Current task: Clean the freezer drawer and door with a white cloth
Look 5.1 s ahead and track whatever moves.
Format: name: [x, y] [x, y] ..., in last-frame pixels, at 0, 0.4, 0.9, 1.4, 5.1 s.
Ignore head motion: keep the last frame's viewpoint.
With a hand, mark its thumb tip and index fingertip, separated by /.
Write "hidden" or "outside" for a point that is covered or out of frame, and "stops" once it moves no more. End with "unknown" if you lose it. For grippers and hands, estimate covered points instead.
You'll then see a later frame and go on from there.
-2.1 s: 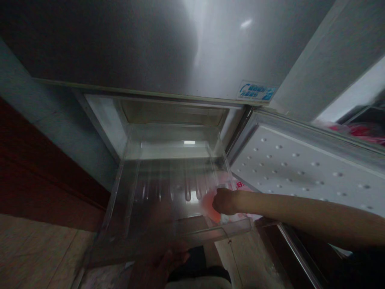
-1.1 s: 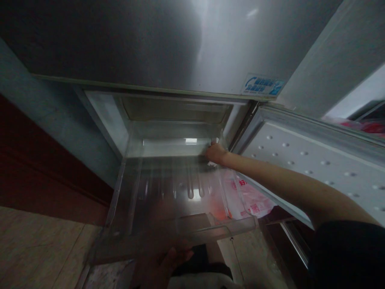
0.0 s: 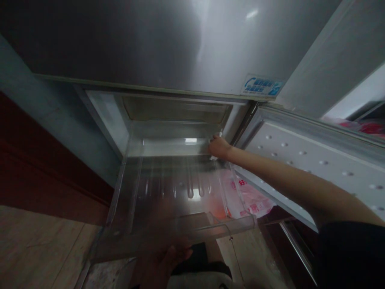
white cloth: [214, 156] [221, 171] [224, 153] [229, 156] [197, 140]
right hand: [211, 154]/[214, 153] [224, 187]/[224, 191] [221, 167]/[222, 171] [223, 172]/[224, 176] [190, 147]/[192, 142]

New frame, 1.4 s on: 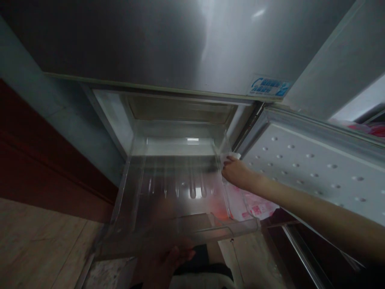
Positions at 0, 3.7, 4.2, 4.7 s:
white cloth: [233, 157] [201, 141] [185, 140] [202, 141]
right hand: [227, 173]/[227, 177] [193, 147]/[195, 142] [187, 145]/[190, 141] [207, 136]/[203, 138]

